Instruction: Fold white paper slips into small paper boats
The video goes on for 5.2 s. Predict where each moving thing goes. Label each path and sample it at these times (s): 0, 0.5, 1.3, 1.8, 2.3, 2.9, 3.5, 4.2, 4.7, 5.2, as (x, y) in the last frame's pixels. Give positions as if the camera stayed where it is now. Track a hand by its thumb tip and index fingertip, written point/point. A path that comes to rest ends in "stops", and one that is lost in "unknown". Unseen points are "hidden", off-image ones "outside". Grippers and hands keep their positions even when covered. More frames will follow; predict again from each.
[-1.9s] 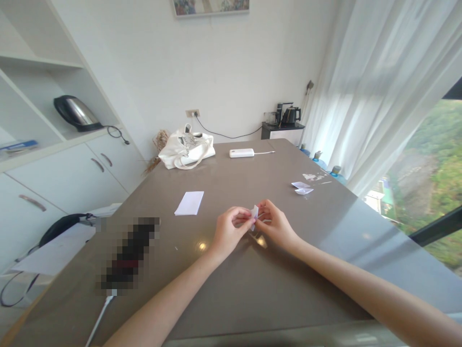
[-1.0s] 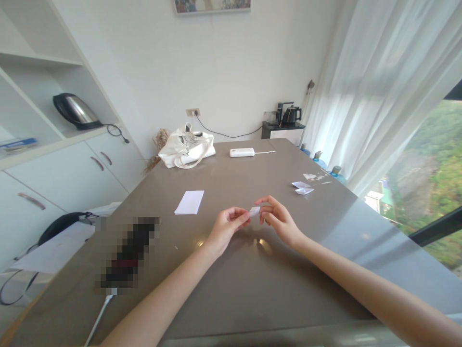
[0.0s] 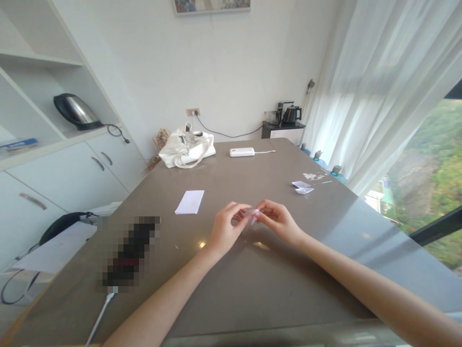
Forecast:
small folded white paper slip: (255, 215) (258, 218) (257, 216) (254, 216) (257, 217) (257, 218) (254, 216) (252, 221) (256, 214) (256, 227)
left hand: (253, 216)/(254, 211) (253, 221)/(257, 221) (253, 220)/(256, 221) (249, 217)/(251, 219) (253, 219)/(255, 222) (253, 221)/(254, 223) (250, 218)/(252, 220) (254, 217)/(250, 220) (254, 219)/(259, 219) (258, 226)/(258, 229)
right hand: (256, 215)/(256, 217) (254, 219)/(260, 223) (256, 218)/(262, 219) (256, 212)/(257, 217) (256, 218)/(260, 219) (255, 218)/(259, 219) (255, 214)/(254, 217) (256, 213)/(255, 219) (261, 208)/(258, 210) (257, 220)/(259, 227)

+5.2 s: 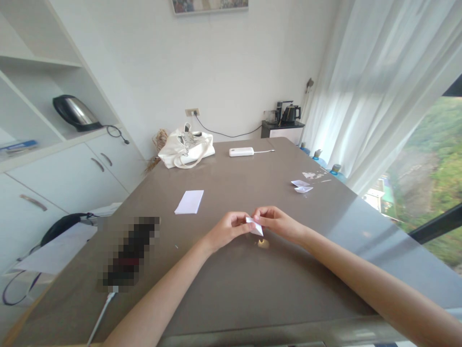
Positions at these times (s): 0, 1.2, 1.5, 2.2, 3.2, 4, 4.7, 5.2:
small folded white paper slip: (255, 226) (248, 227) (245, 227) (246, 220) (244, 220) (250, 224) (248, 218) (249, 217)
left hand: (257, 225)/(256, 228) (252, 219)/(248, 226) (251, 220)/(249, 224) (245, 219)/(244, 223) (246, 221)/(243, 224) (250, 214)/(250, 221) (249, 214)/(250, 219) (250, 217)/(246, 217)
right hand: (255, 219)/(257, 225) (250, 220)/(252, 224) (251, 221)/(250, 223) (252, 224)/(250, 226) (252, 224)/(247, 223) (252, 220)/(254, 221) (251, 219)/(252, 220) (250, 219)/(251, 223)

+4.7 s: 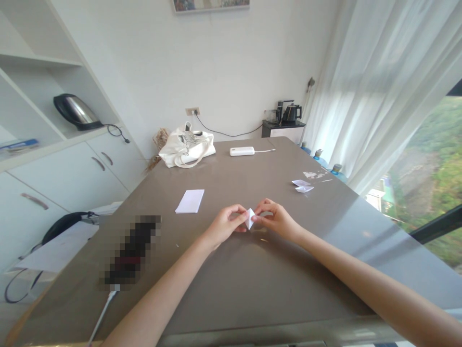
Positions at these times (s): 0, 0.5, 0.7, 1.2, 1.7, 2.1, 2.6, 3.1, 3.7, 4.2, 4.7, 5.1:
right hand: (252, 219)/(253, 220) (252, 219)/(252, 223) (252, 220)/(253, 217) (254, 214)/(253, 216) (254, 211)/(256, 216) (250, 217)/(251, 227) (248, 224)/(251, 231) (245, 225)/(249, 232) (253, 214)/(247, 209) (256, 216)/(248, 210) (256, 221)/(250, 213) (254, 219)/(253, 216)

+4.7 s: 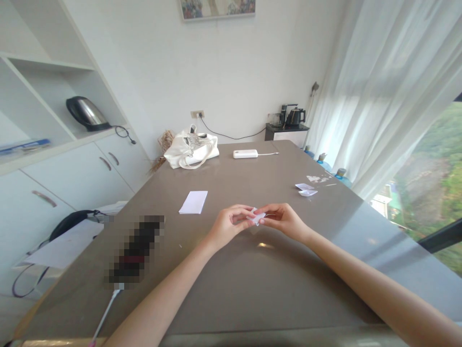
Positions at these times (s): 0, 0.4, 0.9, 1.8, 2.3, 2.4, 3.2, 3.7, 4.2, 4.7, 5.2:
left hand: (255, 223)/(256, 220) (254, 219)/(256, 218) (253, 218)/(252, 214) (251, 214)/(247, 216) (251, 213)/(247, 214) (251, 213)/(247, 214) (250, 212)/(246, 213) (254, 216)/(253, 212) (255, 215)/(255, 212) (255, 215)/(253, 218) (252, 213)/(252, 219)
right hand: (260, 223)/(254, 216) (258, 222)/(257, 219) (259, 221)/(260, 217) (260, 216)/(262, 216) (260, 212)/(261, 214) (260, 213)/(261, 215) (259, 213)/(260, 215) (258, 216)/(256, 210) (259, 214)/(258, 209) (257, 215)/(257, 212) (256, 215)/(259, 226)

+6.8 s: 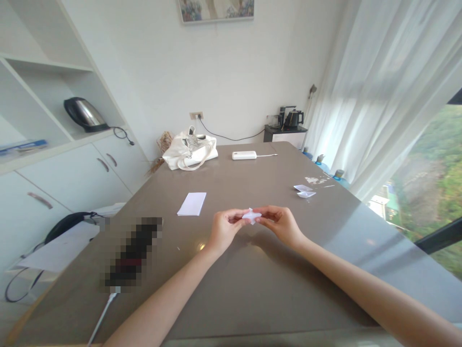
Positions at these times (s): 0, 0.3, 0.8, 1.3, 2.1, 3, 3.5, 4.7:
left hand: (252, 220)/(251, 211) (251, 218)/(253, 214) (251, 216)/(251, 216) (253, 216)/(253, 218) (253, 219)/(255, 225) (253, 218)/(253, 225) (253, 219)/(252, 223) (253, 218)/(253, 220)
right hand: (256, 219)/(252, 214) (257, 217)/(254, 214) (256, 216)/(254, 215) (256, 215)/(254, 221) (257, 214)/(260, 227) (257, 213)/(257, 223) (257, 216)/(257, 221) (254, 219)/(258, 227)

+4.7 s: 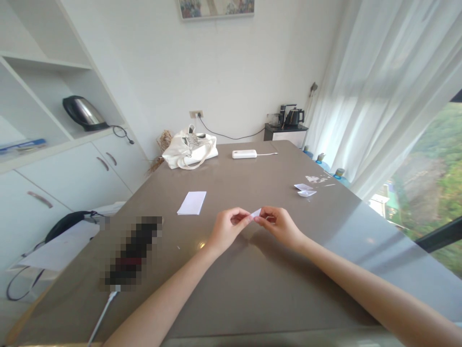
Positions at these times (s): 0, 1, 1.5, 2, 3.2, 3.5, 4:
right hand: (254, 218)/(258, 226) (255, 218)/(252, 215) (259, 219)/(258, 216) (255, 216)/(253, 216) (252, 221)/(252, 223) (251, 223)/(253, 230) (250, 226)/(254, 234)

